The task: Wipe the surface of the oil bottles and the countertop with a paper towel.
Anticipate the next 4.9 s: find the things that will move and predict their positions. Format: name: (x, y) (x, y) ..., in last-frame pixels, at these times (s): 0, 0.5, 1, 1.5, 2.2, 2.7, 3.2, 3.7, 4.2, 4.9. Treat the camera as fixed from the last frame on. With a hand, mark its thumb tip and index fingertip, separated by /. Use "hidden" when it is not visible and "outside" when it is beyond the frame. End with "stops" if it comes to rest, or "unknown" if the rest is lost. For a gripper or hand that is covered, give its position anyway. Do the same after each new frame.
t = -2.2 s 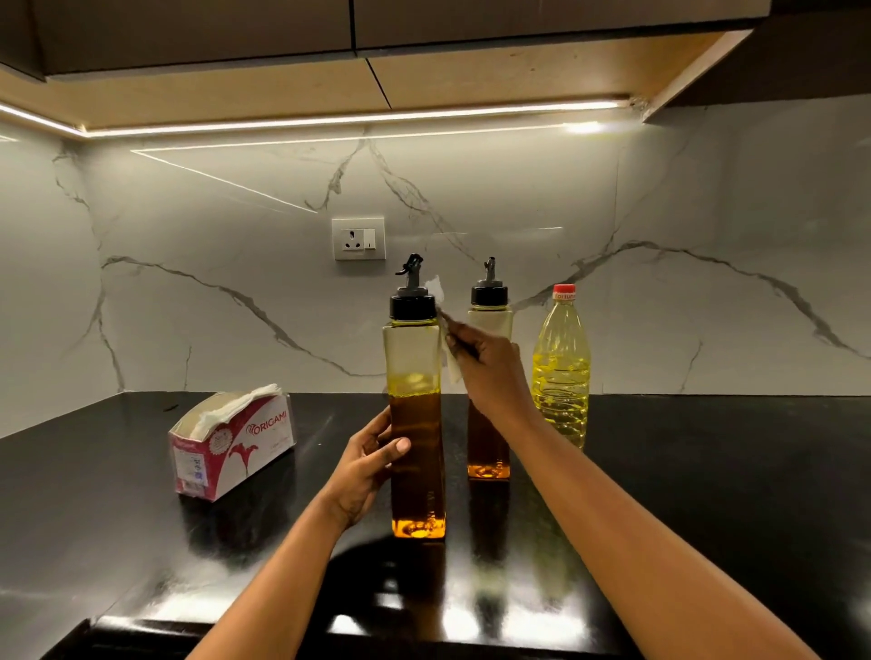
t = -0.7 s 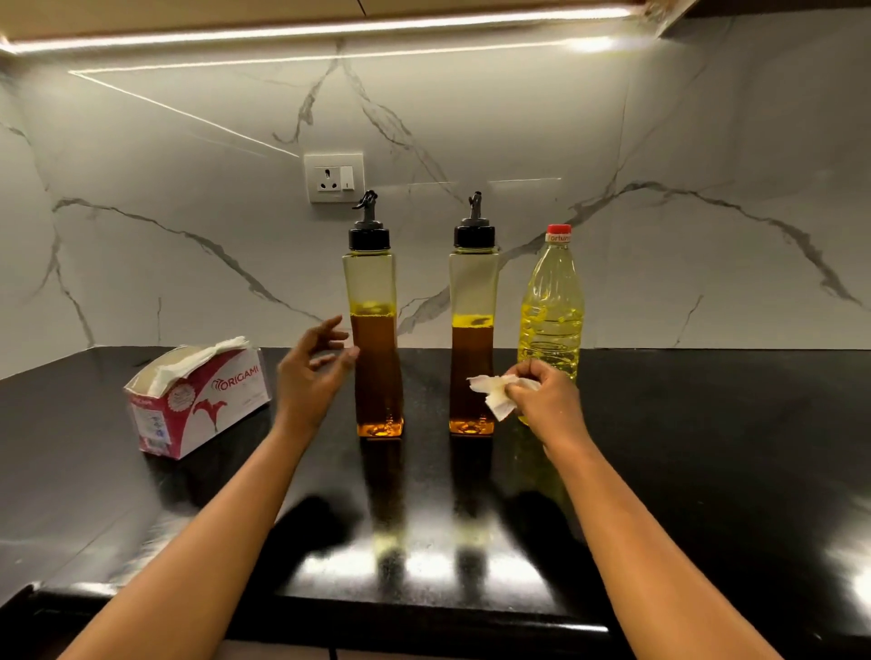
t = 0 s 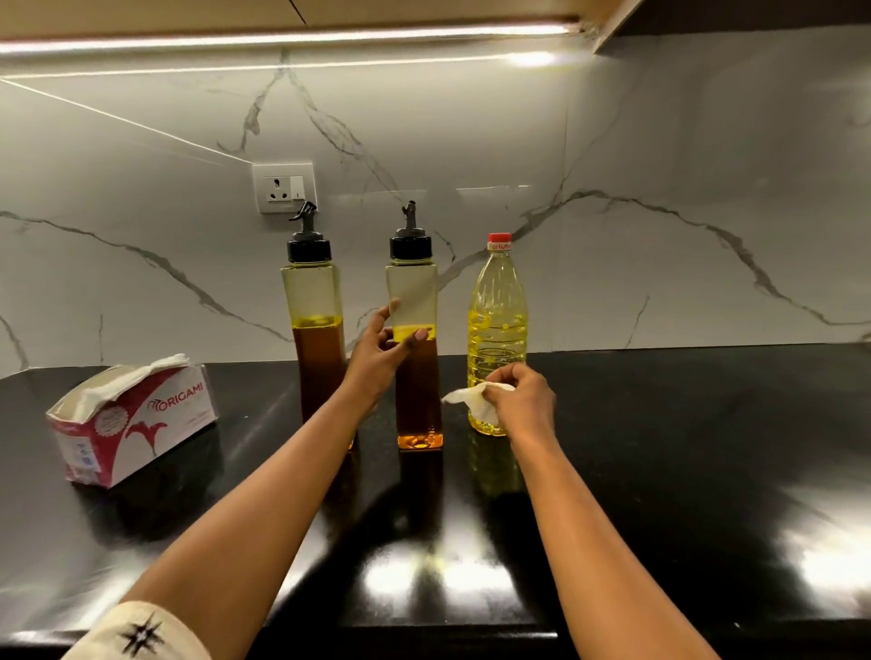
square oil dispenser with black spout: (415, 346) (379, 369) (384, 373) (390, 372) (391, 373) (390, 373) (390, 374) (386, 375) stops
white paper towel: (475, 400) (429, 436) (418, 390) (425, 453) (429, 418) (428, 477) (427, 464) (419, 329) (411, 295) (421, 372)
left hand: (423, 336)/(403, 303) (379, 336)/(367, 311) (385, 347)/(382, 328) (392, 352)/(388, 326) (394, 368)/(385, 332) (394, 366)/(385, 332) (397, 364)/(385, 333) (390, 368)/(381, 333) (382, 367)/(375, 332) (410, 353)/(364, 320)
right hand: (485, 384)/(488, 376) (443, 417)/(424, 397) (417, 359)/(378, 369) (426, 397)/(388, 429) (443, 324)/(380, 374) (425, 391)/(391, 458) (426, 377)/(390, 402) (428, 278)/(401, 303) (438, 247)/(413, 257) (413, 364)/(387, 371)

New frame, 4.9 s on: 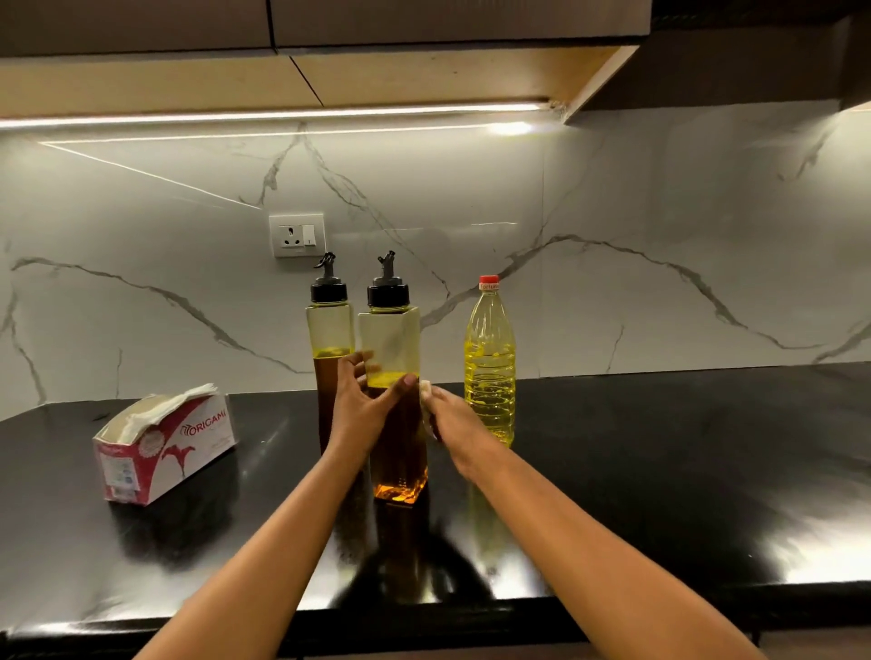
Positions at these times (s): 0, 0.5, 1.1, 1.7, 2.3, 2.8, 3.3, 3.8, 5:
white paper towel: (426, 393) (427, 389) (424, 387) (422, 335) (421, 334) (423, 381) (430, 466) (436, 457) (423, 389)
left hand: (418, 377)/(377, 351) (391, 400)/(383, 363) (395, 402)/(382, 366) (397, 401)/(381, 367) (394, 399)/(380, 367) (395, 400)/(382, 366) (392, 401)/(382, 369) (400, 404)/(370, 366) (395, 423)/(383, 382)
right hand: (420, 387)/(397, 394) (443, 351)/(396, 381) (445, 336)/(389, 385) (444, 291)/(406, 329) (440, 291)/(413, 320) (441, 336)/(402, 370) (436, 423)/(397, 454) (428, 423)/(407, 444) (432, 341)/(390, 374)

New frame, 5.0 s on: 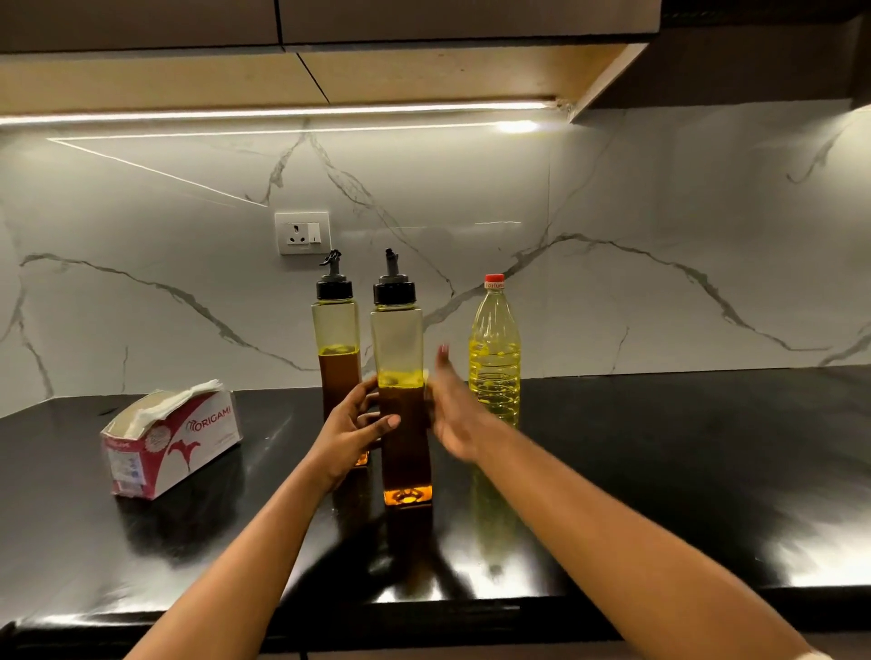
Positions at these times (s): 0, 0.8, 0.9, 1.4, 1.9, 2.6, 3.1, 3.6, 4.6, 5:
white paper towel: (429, 388) (426, 329) (420, 351) (428, 406) (435, 459) (437, 472) (442, 466) (437, 352) (434, 436) (427, 320)
left hand: (400, 421)/(388, 380) (402, 421)/(387, 381) (400, 421)/(386, 381) (402, 421)/(390, 383) (408, 420)/(393, 383) (421, 413)/(389, 379) (398, 423)/(389, 378) (411, 418)/(389, 365) stops
right hand: (438, 339)/(396, 372) (439, 281)/(424, 294) (431, 337)/(419, 335) (415, 283)/(408, 281) (415, 430)/(428, 438) (434, 406)/(406, 424) (445, 462)/(423, 454) (442, 346)/(420, 333) (438, 395)/(408, 422) (441, 289)/(426, 298)

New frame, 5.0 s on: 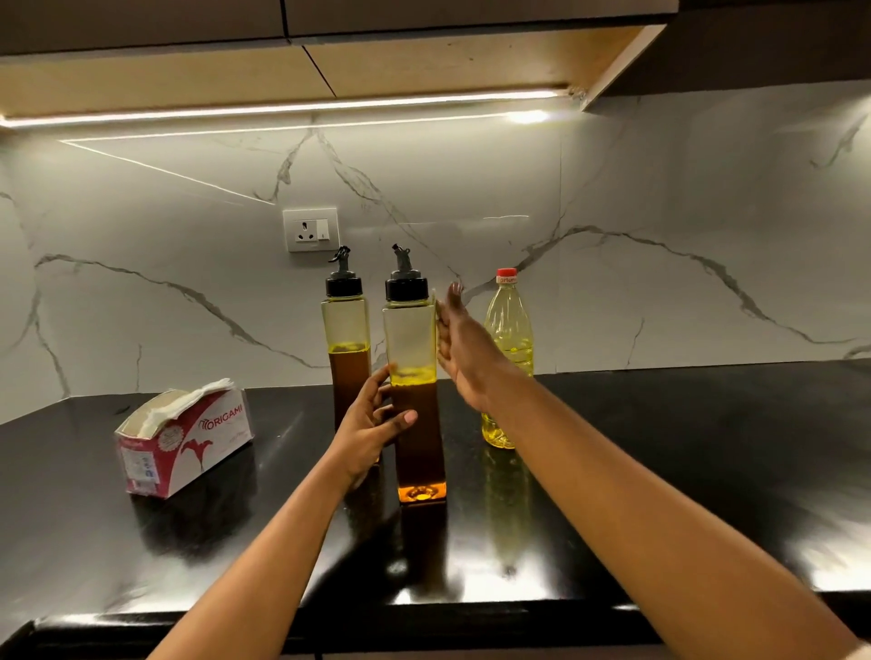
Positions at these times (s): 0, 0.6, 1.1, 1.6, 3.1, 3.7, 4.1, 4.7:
white paper towel: (438, 316) (441, 315) (446, 385) (462, 483) (431, 273) (431, 279) (426, 279) (434, 276)
left hand: (422, 417)/(401, 366) (426, 417)/(404, 365) (424, 416)/(406, 365) (417, 423)/(409, 390) (429, 430)/(405, 384) (431, 429)/(408, 386) (431, 431)/(408, 389) (444, 415)/(395, 347)
right hand: (452, 284)/(437, 293) (466, 286)/(441, 299) (467, 345)/(427, 375) (453, 468)/(444, 464) (434, 290)/(422, 266) (434, 293)/(426, 265) (439, 303)/(429, 273) (447, 291)/(435, 266)

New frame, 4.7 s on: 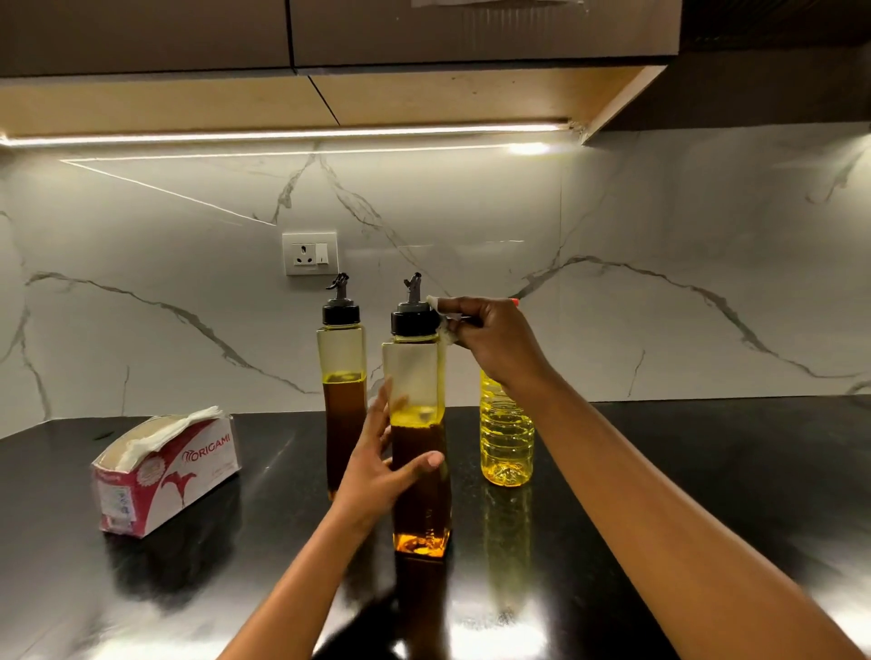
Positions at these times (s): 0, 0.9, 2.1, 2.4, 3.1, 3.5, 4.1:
white paper towel: (435, 308) (429, 302) (437, 301) (432, 308) (429, 300) (426, 300) (413, 299)
left hand: (443, 456)/(393, 379) (418, 450)/(406, 394) (437, 457)/(391, 378) (440, 460)/(394, 378) (427, 459)/(396, 382) (418, 466)/(404, 392) (435, 440)/(401, 373)
right hand: (449, 323)/(437, 297) (437, 320)/(429, 294) (446, 321)/(445, 293) (434, 320)/(433, 295) (439, 319)/(427, 287) (437, 322)/(427, 294) (428, 314)/(420, 290)

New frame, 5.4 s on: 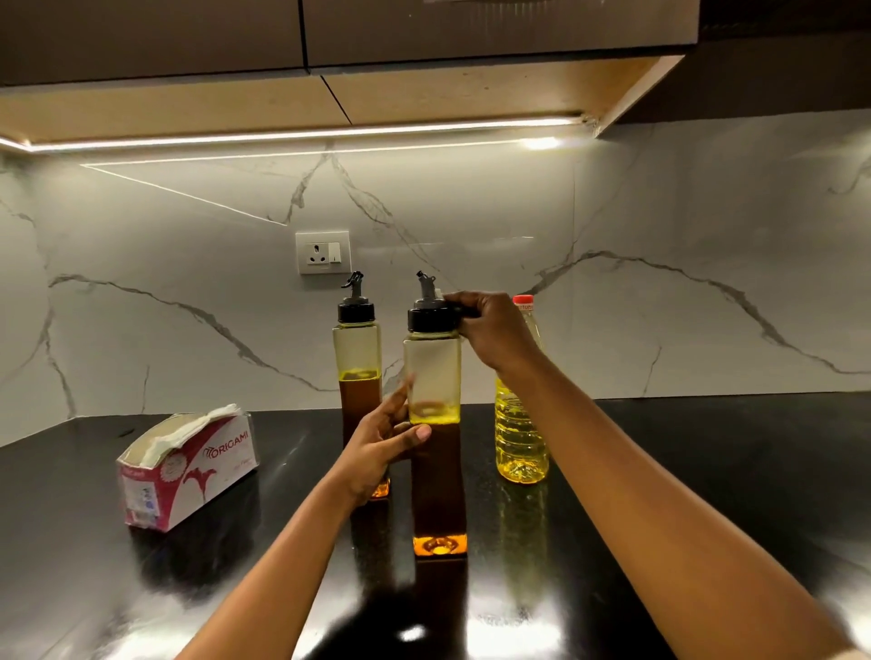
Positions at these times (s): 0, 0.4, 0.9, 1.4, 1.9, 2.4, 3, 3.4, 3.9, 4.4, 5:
square oil dispenser with black spout: (437, 430) (439, 430) (439, 429) (438, 431) (447, 428) (447, 419) (444, 401) (437, 395) (442, 400) stops
plastic oil bottle with red cap: (517, 406) (517, 406) (517, 406) (517, 406) (517, 406) (517, 406) (517, 406) (517, 406) (517, 406) (564, 398) (522, 458)
white paper towel: (444, 298) (449, 300) (448, 300) (439, 293) (459, 298) (479, 372) (471, 435) (473, 438) (585, 436) (554, 433) (514, 440)
left hand: (440, 435)/(415, 379) (463, 444)/(426, 377) (461, 449)/(431, 394) (446, 451)/(434, 401) (457, 459)/(435, 401) (455, 453)/(431, 397) (447, 463)/(418, 404) (432, 462)/(412, 408) (528, 430)/(505, 374) (551, 429)/(500, 392) (472, 371)/(448, 352)
right hand: (447, 317)/(442, 293) (456, 314)/(454, 288) (460, 316)/(453, 291) (449, 311)/(438, 288) (464, 317)/(448, 293) (480, 376)/(476, 351) (464, 438)/(461, 423) (473, 442)/(466, 423) (593, 435)/(593, 417) (552, 433)/(550, 417) (508, 435)/(503, 424)

